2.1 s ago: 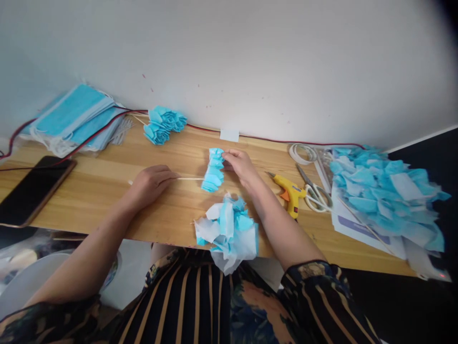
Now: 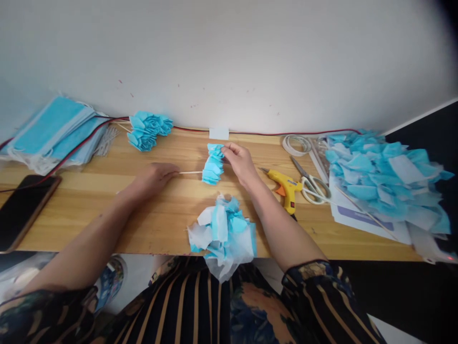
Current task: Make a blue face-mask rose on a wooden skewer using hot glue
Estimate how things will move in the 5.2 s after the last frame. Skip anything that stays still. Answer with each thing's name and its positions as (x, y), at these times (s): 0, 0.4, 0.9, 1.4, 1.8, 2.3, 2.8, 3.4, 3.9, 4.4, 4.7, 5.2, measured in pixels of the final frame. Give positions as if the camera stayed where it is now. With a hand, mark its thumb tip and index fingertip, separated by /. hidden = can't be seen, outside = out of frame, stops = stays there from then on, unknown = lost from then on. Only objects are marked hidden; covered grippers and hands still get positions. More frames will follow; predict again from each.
blue face-mask rose on a wooden skewer: (213, 167) (212, 167) (212, 169) (212, 172) (212, 174) (212, 174) stops
left hand: (178, 172)/(179, 176) (178, 172)/(179, 175) (180, 172)/(183, 174) (182, 173)/(181, 177) (200, 167)/(196, 171) (206, 169)/(204, 173) (207, 167)/(204, 173) (212, 171)/(206, 176) (211, 169)/(206, 174) (201, 165)/(199, 169) (203, 166)/(202, 169) (213, 168)/(205, 175)
right hand: (221, 148)/(221, 154) (219, 150)/(220, 156) (219, 154)/(221, 162) (220, 158)/(222, 166) (220, 159)/(218, 164) (220, 158)/(217, 163) (221, 158)/(214, 158) (222, 157)/(216, 160) stops

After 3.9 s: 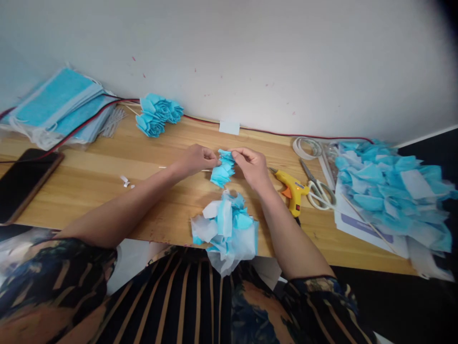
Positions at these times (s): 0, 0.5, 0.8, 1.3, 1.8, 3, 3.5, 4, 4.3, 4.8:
left hand: (220, 163)/(213, 168) (211, 157)/(207, 161) (213, 158)/(211, 162) (222, 161)/(212, 169) (221, 160)/(214, 167) (223, 171)/(225, 166) (207, 169)/(208, 168) stops

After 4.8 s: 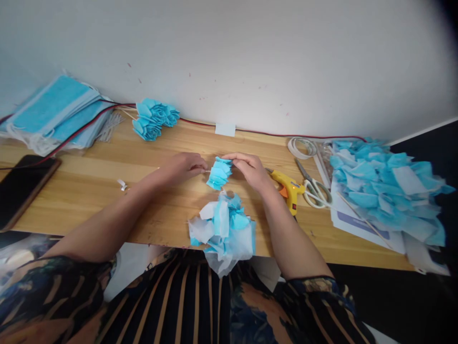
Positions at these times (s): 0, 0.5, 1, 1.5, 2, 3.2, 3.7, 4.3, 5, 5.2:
left hand: (205, 169)/(207, 172) (204, 170)/(205, 172) (215, 163)/(219, 160) (214, 163)/(219, 162) (207, 159)/(208, 160) (209, 184)/(206, 184) (210, 183)/(206, 186) (210, 178)/(205, 181) (216, 181)/(213, 160) (216, 178)/(218, 160)
right hand: (232, 160)/(220, 161) (229, 158)/(221, 164) (229, 159)/(220, 165) (237, 166)/(223, 161) (239, 171)/(221, 169) (221, 182)/(215, 161) (220, 181)/(215, 162) (215, 185)/(213, 162) (217, 180)/(218, 159) (218, 179)/(218, 159)

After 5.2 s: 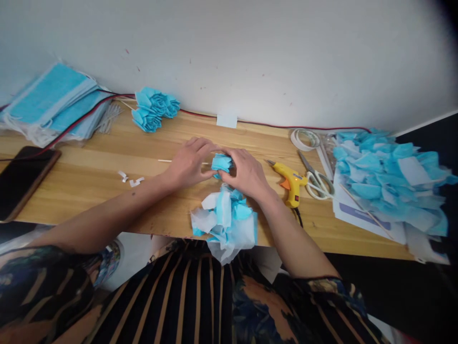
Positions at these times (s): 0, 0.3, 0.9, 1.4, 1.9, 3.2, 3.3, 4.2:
blue face-mask rose on a wooden skewer: (222, 164) (221, 164) (222, 161) (222, 162) (221, 162) (203, 126) (205, 128) (205, 138)
left hand: (218, 170)/(220, 151) (212, 165)/(219, 151) (216, 171)/(221, 148) (221, 172)/(222, 154) (217, 165)/(219, 157) (186, 138)/(191, 117) (189, 143)/(194, 113) (203, 154)/(205, 124)
right hand: (220, 171)/(219, 150) (221, 169)/(220, 153) (222, 170)/(221, 142) (223, 169)/(222, 152) (238, 150)/(238, 136) (191, 152)/(204, 92) (194, 152)/(209, 96) (199, 155)/(201, 120)

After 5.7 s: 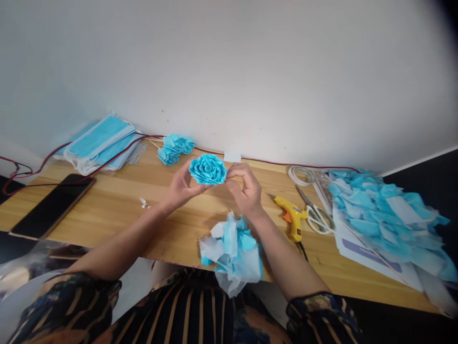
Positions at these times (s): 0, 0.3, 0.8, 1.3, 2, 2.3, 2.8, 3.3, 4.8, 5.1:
blue face-mask rose on a wooden skewer: (208, 170) (210, 174) (212, 175) (213, 178) (229, 170) (228, 170) (221, 161) (229, 171) (221, 161) (222, 163)
left hand: (212, 187)/(207, 165) (212, 187)/(210, 168) (211, 188)/(211, 165) (213, 188)/(214, 166) (212, 180)/(214, 165) (212, 178)/(213, 184) (209, 174)/(207, 178) (217, 182)/(215, 185) (209, 175)/(209, 177) (210, 175)/(211, 177)
right hand: (227, 180)/(225, 179) (223, 180)/(220, 181) (214, 191)/(215, 162) (211, 203)/(219, 157) (229, 176)/(233, 162) (233, 175)/(231, 157) (232, 186)/(241, 145) (225, 187)/(244, 145) (224, 176)/(233, 167) (223, 176)/(233, 169)

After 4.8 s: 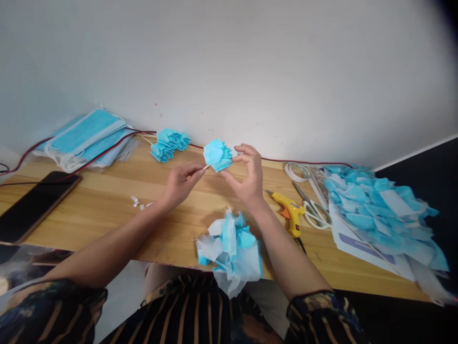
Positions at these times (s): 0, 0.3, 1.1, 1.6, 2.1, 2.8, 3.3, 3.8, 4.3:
blue face-mask rose on a wooden skewer: (218, 156) (219, 157) (219, 157) (216, 155) (216, 154) (210, 147) (210, 151) (213, 156) (210, 151)
left hand: (205, 170)/(206, 173) (206, 170)/(207, 173) (203, 170)/(208, 172) (202, 169)/(204, 172) (201, 168)/(203, 172) (197, 165)/(200, 165) (197, 166)/(197, 169) (201, 165)/(196, 178) (201, 164)/(193, 180)
right hand: (221, 170)/(231, 161) (220, 171)/(230, 163) (228, 167)/(228, 166) (225, 168)/(233, 158) (229, 166)/(237, 136) (349, 187)/(345, 206) (376, 341)/(375, 325) (227, 204)/(259, 156) (223, 174)/(236, 138)

